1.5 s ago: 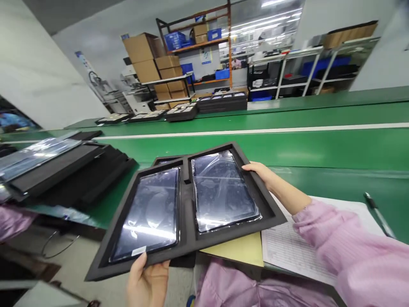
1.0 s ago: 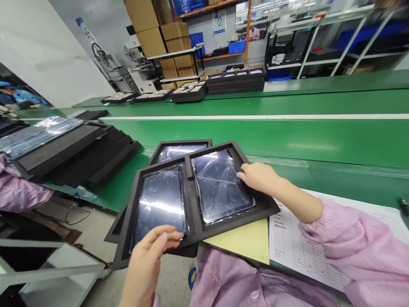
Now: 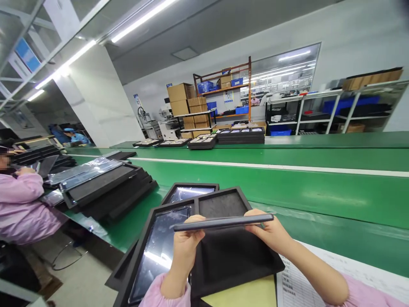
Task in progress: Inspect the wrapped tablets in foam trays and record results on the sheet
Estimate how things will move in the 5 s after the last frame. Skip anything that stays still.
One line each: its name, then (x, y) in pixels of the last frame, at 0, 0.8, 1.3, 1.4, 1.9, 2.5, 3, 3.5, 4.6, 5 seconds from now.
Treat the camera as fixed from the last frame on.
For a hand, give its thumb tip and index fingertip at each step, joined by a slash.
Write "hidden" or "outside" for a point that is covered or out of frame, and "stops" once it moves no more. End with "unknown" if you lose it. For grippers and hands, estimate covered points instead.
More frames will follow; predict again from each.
plastic-wrapped tablet: (224, 223) (246, 217) (250, 209) (248, 214) (234, 217) (223, 228) (227, 240) stops
plastic-wrapped tablet: (160, 249) (160, 249) (160, 249) (160, 249) (160, 249) (160, 249) (161, 250) (174, 192) (220, 205) (220, 227)
left hand: (205, 230)/(203, 224) (237, 215)/(238, 208) (230, 213)/(219, 205) (227, 213)/(222, 208) (178, 223)/(172, 225) (187, 238)/(195, 235) (179, 237)/(183, 243) (152, 192)/(160, 192) (186, 218)/(169, 206) (203, 228)/(201, 216)
right hand: (246, 224)/(245, 226) (272, 237)/(260, 226) (274, 253)/(265, 237) (274, 267)/(261, 237) (252, 225)/(249, 216) (244, 230)/(242, 212) (249, 244)/(244, 226) (226, 238)/(223, 215) (255, 222)/(249, 222) (258, 235)/(254, 233)

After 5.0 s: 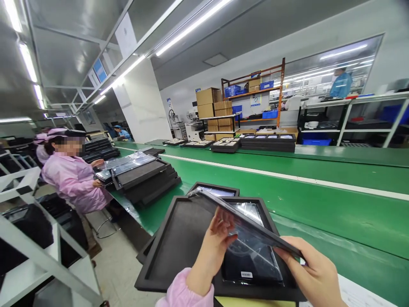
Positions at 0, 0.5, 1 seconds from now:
plastic-wrapped tablet: (246, 225) (269, 233) (269, 238)
left hand: (224, 226)/(222, 215) (240, 236)/(234, 231) (238, 240)/(232, 234)
right hand: (281, 246)/(275, 243) (267, 229)/(262, 228) (268, 229)/(263, 230)

